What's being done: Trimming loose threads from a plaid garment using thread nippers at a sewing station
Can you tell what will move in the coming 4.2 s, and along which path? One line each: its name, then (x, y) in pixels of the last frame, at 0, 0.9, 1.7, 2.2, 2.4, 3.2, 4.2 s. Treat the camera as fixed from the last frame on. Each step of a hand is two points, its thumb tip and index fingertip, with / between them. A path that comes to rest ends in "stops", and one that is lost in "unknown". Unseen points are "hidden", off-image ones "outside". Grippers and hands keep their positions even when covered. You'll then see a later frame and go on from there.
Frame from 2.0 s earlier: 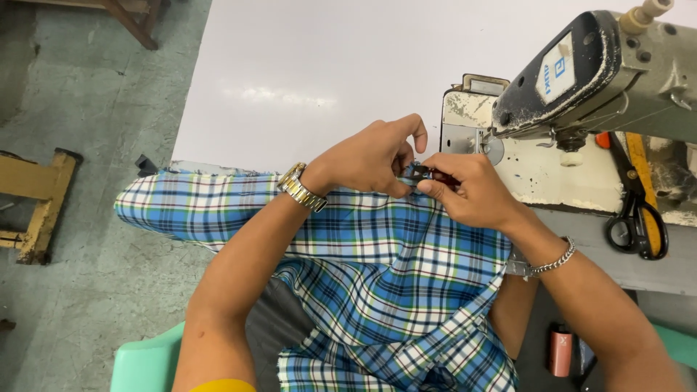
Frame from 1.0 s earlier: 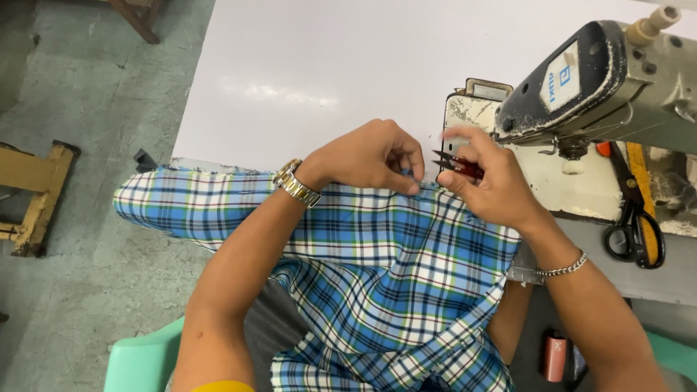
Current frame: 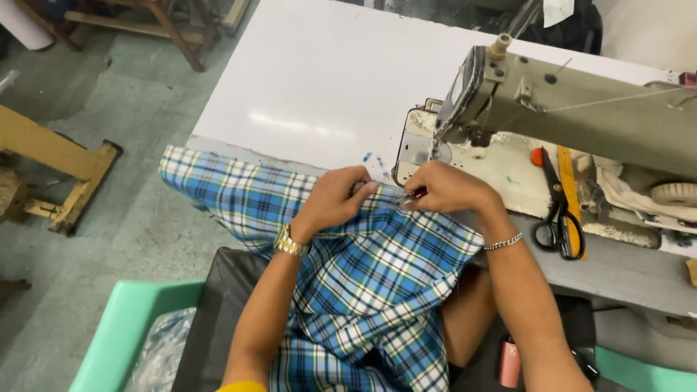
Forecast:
blue plaid garment: (354, 267) (355, 263) (340, 265) stops
red-handled thread nippers: (414, 195) (388, 185) (384, 184) stops
left hand: (373, 191)/(366, 194) (368, 186)/(367, 183) (363, 196)/(368, 192) stops
right hand: (408, 207)/(419, 208) (375, 195)/(375, 186) (373, 192)/(376, 180) stops

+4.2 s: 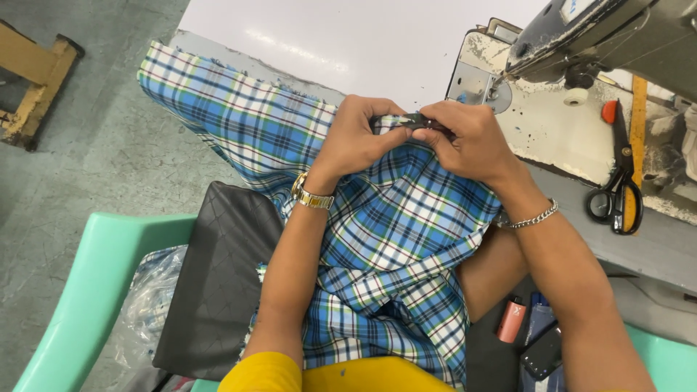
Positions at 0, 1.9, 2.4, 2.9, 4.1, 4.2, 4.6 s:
blue plaid garment: (368, 215) (389, 217) (356, 224) (359, 220) stops
left hand: (412, 131)/(414, 126) (379, 236)/(375, 228) outside (327, 387)/(340, 382) (333, 384)/(351, 337) (332, 367)/(353, 338) (348, 362)/(357, 340)
right hand: (414, 128)/(418, 119) (412, 137)/(420, 123) (409, 138)/(416, 138) (412, 136)/(418, 137) (411, 134)/(419, 133) stops

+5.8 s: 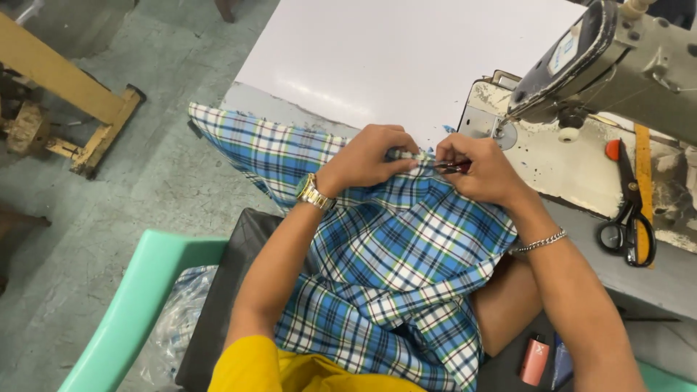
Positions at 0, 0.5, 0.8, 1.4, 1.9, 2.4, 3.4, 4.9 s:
blue plaid garment: (381, 242) (384, 232) (379, 229) (375, 230) (374, 234) (374, 235) (375, 237) (385, 262)
red-handled thread nippers: (451, 166) (431, 137) (411, 118) (416, 131) (407, 138) (404, 139) (403, 141) (412, 155)
left hand: (414, 168)/(414, 155) (401, 133)/(402, 133) (394, 139)/(395, 136) (390, 137)/(393, 128) (391, 148)/(394, 141) (394, 149)/(391, 143) (394, 151)/(392, 143) (401, 148)/(387, 163)
right hand: (433, 169)/(437, 163) (419, 146)/(426, 131) (393, 125)/(405, 117) (399, 141)/(409, 129) (395, 143)/(402, 134) (394, 143)/(401, 138) (394, 145)/(400, 141) (586, 388)/outside

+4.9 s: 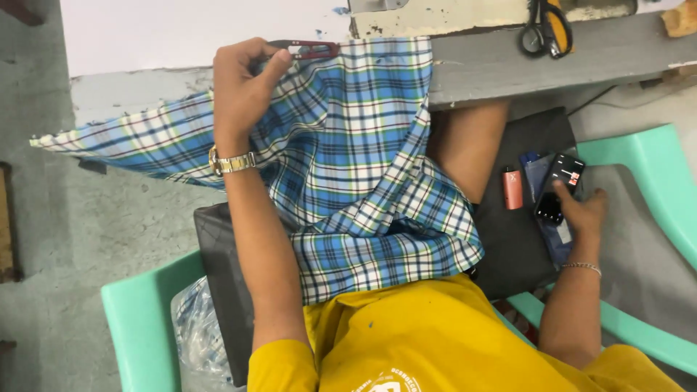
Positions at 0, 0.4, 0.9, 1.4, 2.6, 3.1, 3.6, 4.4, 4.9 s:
blue plaid garment: (343, 174) (346, 169) (348, 175) (334, 174) (330, 183) (328, 180) (330, 178) (332, 170) (338, 173)
red-handled thread nippers: (307, 50) (312, 52) (309, 50) (300, 49) (313, 37) (409, 43) (441, 50) (360, 33) (362, 57)
left hand: (291, 48)/(288, 74) (292, 51)/(291, 75) (288, 49)/(289, 70) (280, 48)/(282, 75) (270, 41)/(279, 56) (309, 82)/(303, 70) (308, 84)/(295, 76) (327, 70)/(329, 71) (320, 74)/(332, 70)
right hand: (556, 183)/(602, 192) (543, 175)/(570, 176) (544, 175)/(576, 180) (543, 174)/(577, 182) (287, 57)/(293, 44) (388, 55)/(396, 43) (425, 64)/(440, 56) (348, 32)/(338, 20) (343, 73)/(352, 48)

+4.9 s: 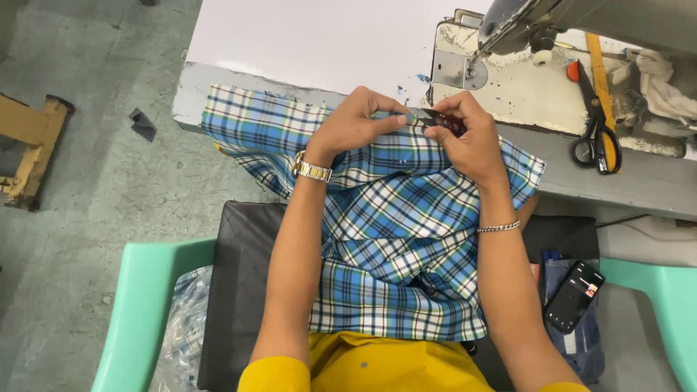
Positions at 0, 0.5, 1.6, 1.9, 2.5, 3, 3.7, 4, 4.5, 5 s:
red-handled thread nippers: (442, 121) (436, 125) (432, 126) (431, 127) (431, 127) (427, 129) stops
left hand: (405, 124)/(416, 124) (410, 134)/(419, 128) (412, 132)/(420, 132) (417, 135)/(418, 136) (413, 133)/(408, 134) (412, 137)/(409, 135) (410, 137)/(402, 136) (411, 136)/(400, 138) stops
right hand: (421, 129)/(435, 111) (416, 132)/(431, 115) (418, 133)/(430, 122) (417, 132)/(428, 122) (416, 134)/(429, 125) (413, 136)/(423, 124) stops

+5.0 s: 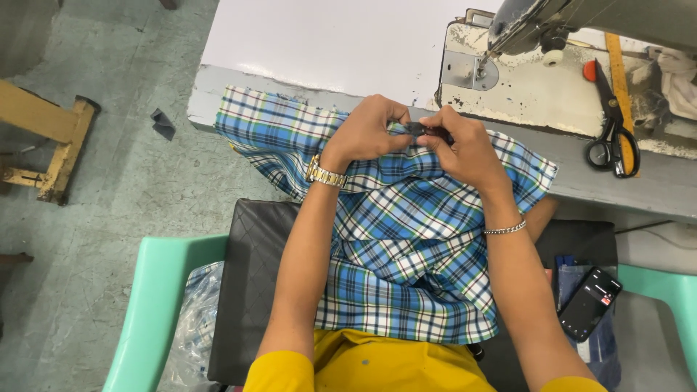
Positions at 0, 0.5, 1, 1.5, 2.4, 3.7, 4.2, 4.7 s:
blue plaid garment: (394, 218) (394, 219) (394, 219) (394, 220) (394, 221) (393, 223) (399, 238) (399, 238)
red-handled thread nippers: (430, 131) (444, 122) (450, 115) (437, 129) (431, 131) (433, 128) (452, 129) (452, 129)
left hand: (416, 138)/(400, 140) (415, 140)/(405, 140) (403, 82)/(415, 115) (408, 137)/(419, 104) (406, 141)/(420, 113) (405, 144)/(421, 116) (398, 223)/(391, 227) (379, 345)/(374, 348)
right hand: (418, 140)/(428, 129) (429, 130)/(440, 118) (443, 116)/(445, 98) (417, 139)/(428, 122) (416, 139)/(427, 126) (419, 139)/(433, 126) (459, 168)/(464, 161) (430, 348)/(422, 336)

